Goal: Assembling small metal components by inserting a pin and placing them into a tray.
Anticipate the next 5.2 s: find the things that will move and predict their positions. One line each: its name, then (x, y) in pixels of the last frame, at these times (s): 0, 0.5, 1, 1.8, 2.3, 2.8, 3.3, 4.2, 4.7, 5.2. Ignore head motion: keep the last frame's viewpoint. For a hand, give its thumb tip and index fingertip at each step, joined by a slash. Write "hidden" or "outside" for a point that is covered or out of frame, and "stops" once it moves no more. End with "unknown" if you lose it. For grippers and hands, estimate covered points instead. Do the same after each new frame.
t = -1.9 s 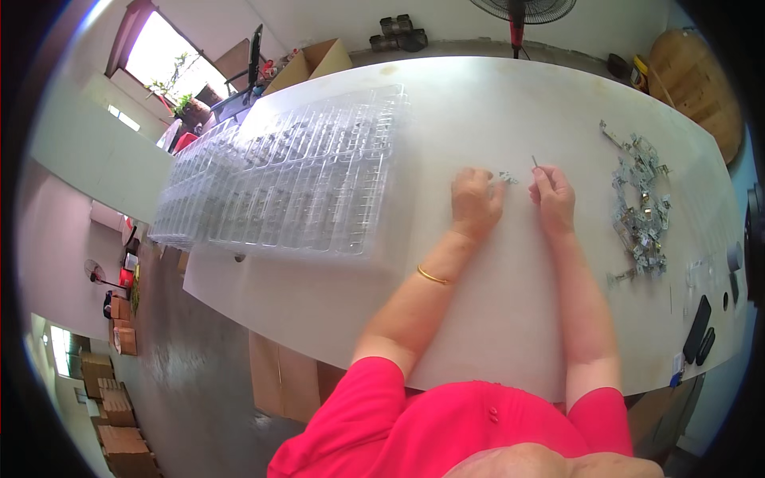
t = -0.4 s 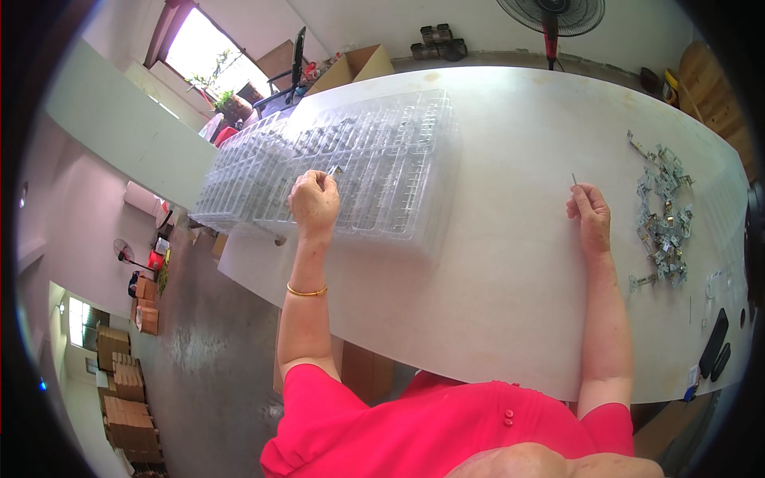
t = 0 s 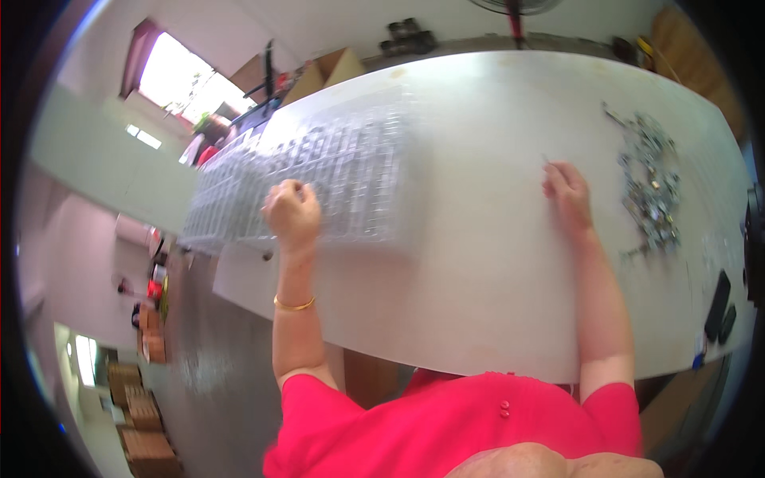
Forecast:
thin metal pin: (545, 159) (522, 170) (497, 182) (537, 154) (536, 162) stops
small bent metal bracket: (633, 252) (633, 252) (633, 246) (541, 146) (520, 161) (521, 161) (527, 169) (519, 159) (522, 163) (533, 171)
left hand: (303, 186)/(299, 188) (558, 187)/(555, 179) (623, 253)/(618, 237) (530, 159)/(518, 150) (517, 174)/(508, 162) (513, 177)/(510, 160) (518, 183)/(523, 166) (517, 172)/(512, 161) (517, 176)/(511, 160) (526, 183)/(525, 166)
right hand: (549, 167)/(544, 169) (509, 186)/(510, 182) (507, 188)/(508, 190) (539, 163)/(534, 167) (543, 169)/(539, 169) (540, 172)/(539, 171) (541, 171)/(539, 169) (541, 170)/(540, 171) (542, 172)/(540, 168) (548, 168)/(538, 168)

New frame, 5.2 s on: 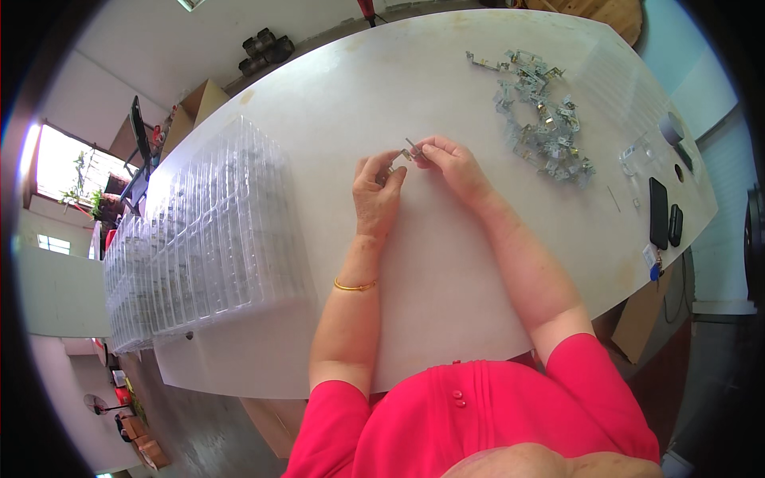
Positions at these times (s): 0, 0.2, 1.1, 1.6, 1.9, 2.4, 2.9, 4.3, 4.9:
thin metal pin: (411, 143) (417, 141) (436, 126) (422, 137) (411, 142) (394, 158) (395, 155) stops
small bent metal bracket: (406, 155) (407, 158) (407, 147) (390, 154) (377, 153) (384, 156) (385, 157) (385, 154) (406, 166)
left hand: (404, 170)/(398, 152) (407, 172)/(402, 156) (409, 171)/(393, 145) (383, 152)/(390, 144) (376, 157)/(389, 161) (379, 159)/(388, 158) (377, 163)/(381, 152) (378, 161)/(385, 153) (398, 170)/(401, 166)
right hand: (423, 145)/(413, 149) (424, 145)/(416, 150) (436, 133)/(431, 136) (427, 141)/(422, 145) (416, 148)/(412, 151) (403, 162)/(400, 166) (405, 158)/(404, 159) (407, 157)/(408, 158) (421, 155)/(409, 157)

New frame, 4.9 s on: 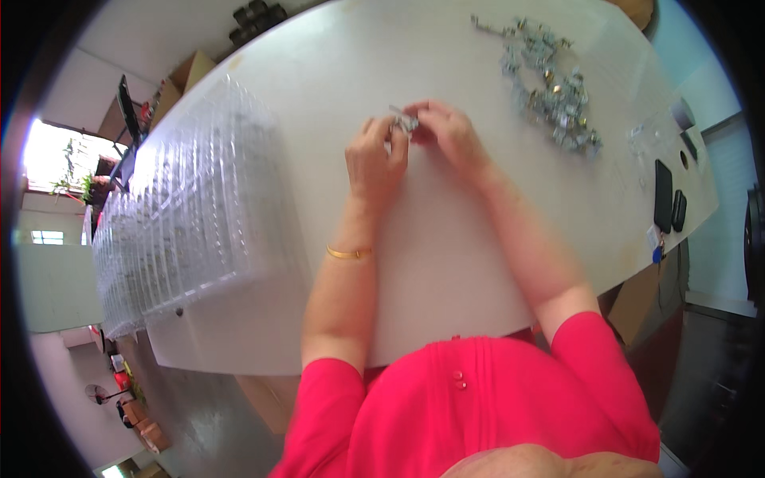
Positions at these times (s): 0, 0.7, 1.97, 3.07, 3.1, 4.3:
thin metal pin: (397, 110) hidden (414, 103) (412, 109) (412, 109) (414, 101)
small bent metal bracket: (404, 124) hidden (401, 103) (385, 110) (383, 111) (376, 107)
left hand: (396, 128)/(399, 124) (397, 115)/(396, 114) (403, 121)/(395, 112) (388, 122)/(381, 120) (385, 122)/(379, 121) (373, 119)/(361, 121)
right hand: (420, 113)/(407, 115) (416, 97)/(411, 96) (421, 109)/(423, 106) (422, 117)/(424, 119) (424, 116)/(426, 118) (424, 107)/(424, 111)

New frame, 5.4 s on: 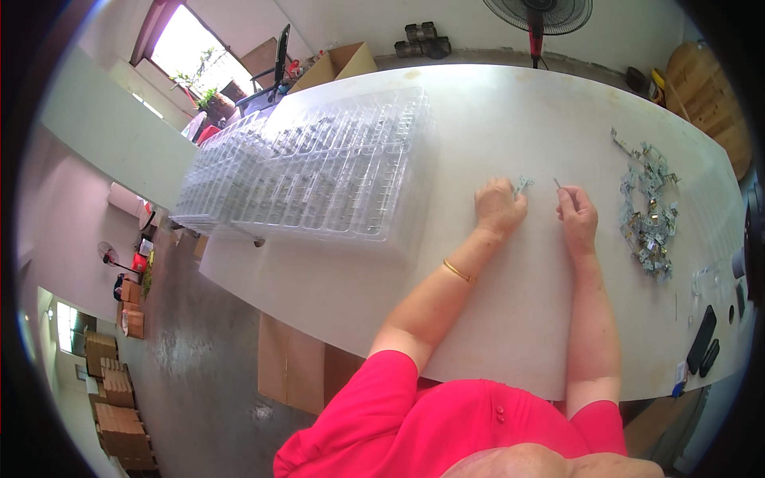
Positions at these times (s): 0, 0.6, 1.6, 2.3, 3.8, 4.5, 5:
thin metal pin: (557, 183) (561, 179) (558, 183) (527, 188) hidden hidden hidden
small bent metal bracket: (521, 185) (516, 202) (331, 122) hidden hidden hidden hidden
small bent metal bracket: (620, 142) (620, 142) (620, 142) (620, 142) (620, 142) (609, 140) (599, 162)
pile of metal brackets: (649, 212) (649, 212) (649, 212) (649, 212) (640, 224) (643, 241) (643, 241)
left hand: (517, 194)/(509, 193) (492, 220)/(489, 214) (328, 129)/(321, 135) (511, 115)/(510, 110) (653, 192)/(657, 168) (601, 140)/(612, 130) (589, 170)/(601, 161)
right hand: (561, 190)/(558, 194) (564, 186)/(561, 189) (562, 190)/(558, 194) (534, 195)/(534, 195) (506, 219)/(501, 208) (500, 224)/(495, 219) (506, 220)/(500, 218)

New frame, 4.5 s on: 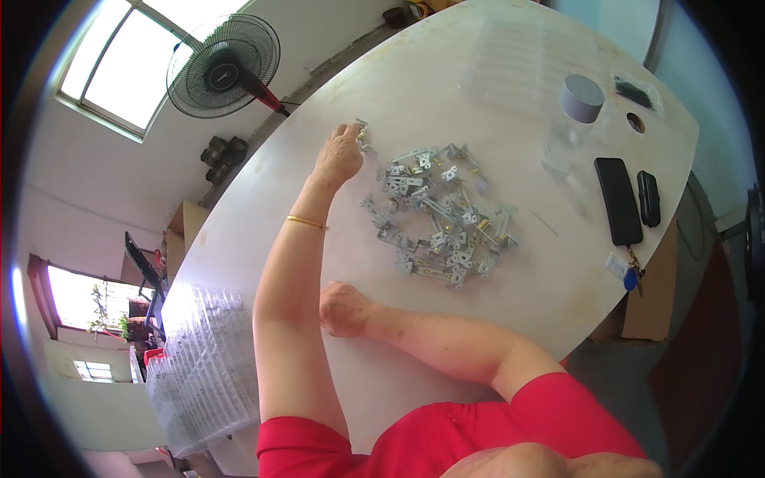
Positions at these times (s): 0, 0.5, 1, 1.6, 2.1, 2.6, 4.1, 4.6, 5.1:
thin metal pin: hidden hidden hidden hidden hidden (348, 275) (332, 261) stops
small bent metal bracket: (361, 135) (364, 169) (355, 237) (354, 231) (341, 251) (340, 255) (318, 259) (327, 258) (333, 259)
left hand: (352, 145)/(358, 122) (361, 187)/(365, 165) (351, 250)/(343, 235) (349, 247)/(343, 250) (330, 259)/(330, 258) (339, 265)/(327, 258) (308, 268)/(316, 262) (316, 267)/(324, 260) (322, 266)/(328, 261)
right hand: (324, 314)/(317, 315) (323, 310)/(318, 312) (330, 312)/(326, 313) (339, 303)/(333, 302) (343, 306)/(335, 307) (352, 272)/(351, 274) (339, 266)/(339, 267) stops

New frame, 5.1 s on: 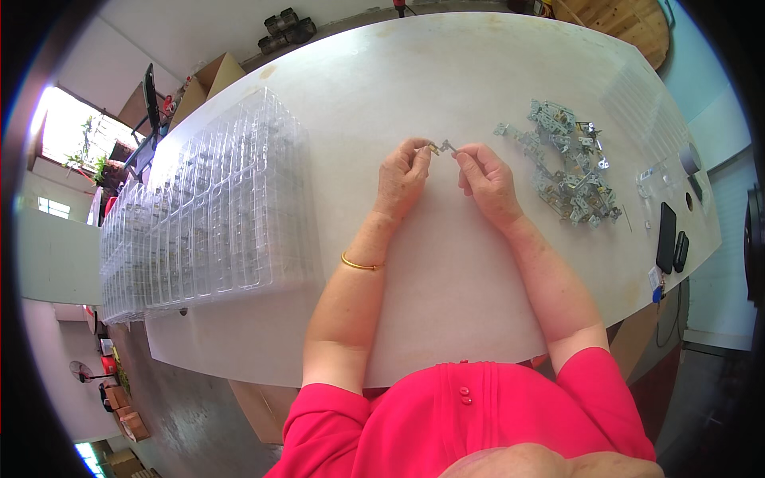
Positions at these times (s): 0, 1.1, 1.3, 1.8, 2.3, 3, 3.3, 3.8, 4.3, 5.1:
thin metal pin: (452, 147) (454, 151) (454, 150) (455, 149) (456, 147) (451, 151) (448, 151) (477, 138) (457, 150) (466, 155)
small bent metal bracket: (439, 148) (445, 156) (449, 160) (449, 155) (435, 143) (437, 149) (447, 159) (459, 171) (449, 156) (418, 132)
left hand: (427, 148)/(431, 148) (437, 158)/(440, 150) (441, 161)/(444, 156) (437, 158)/(440, 152) (424, 145)/(430, 148) (427, 151)/(430, 146) (436, 160)/(438, 156) (452, 170)/(453, 167) (436, 151)/(443, 157) (411, 137)/(429, 139)
right hand: (459, 156)/(456, 159) (462, 156)/(457, 151) (463, 156)/(462, 155) (478, 140)/(476, 140) (461, 155)/(456, 154) (457, 157)/(454, 152) (463, 155)/(450, 154) (479, 138)/(468, 142) (461, 157)/(458, 156) (472, 143)/(465, 144)

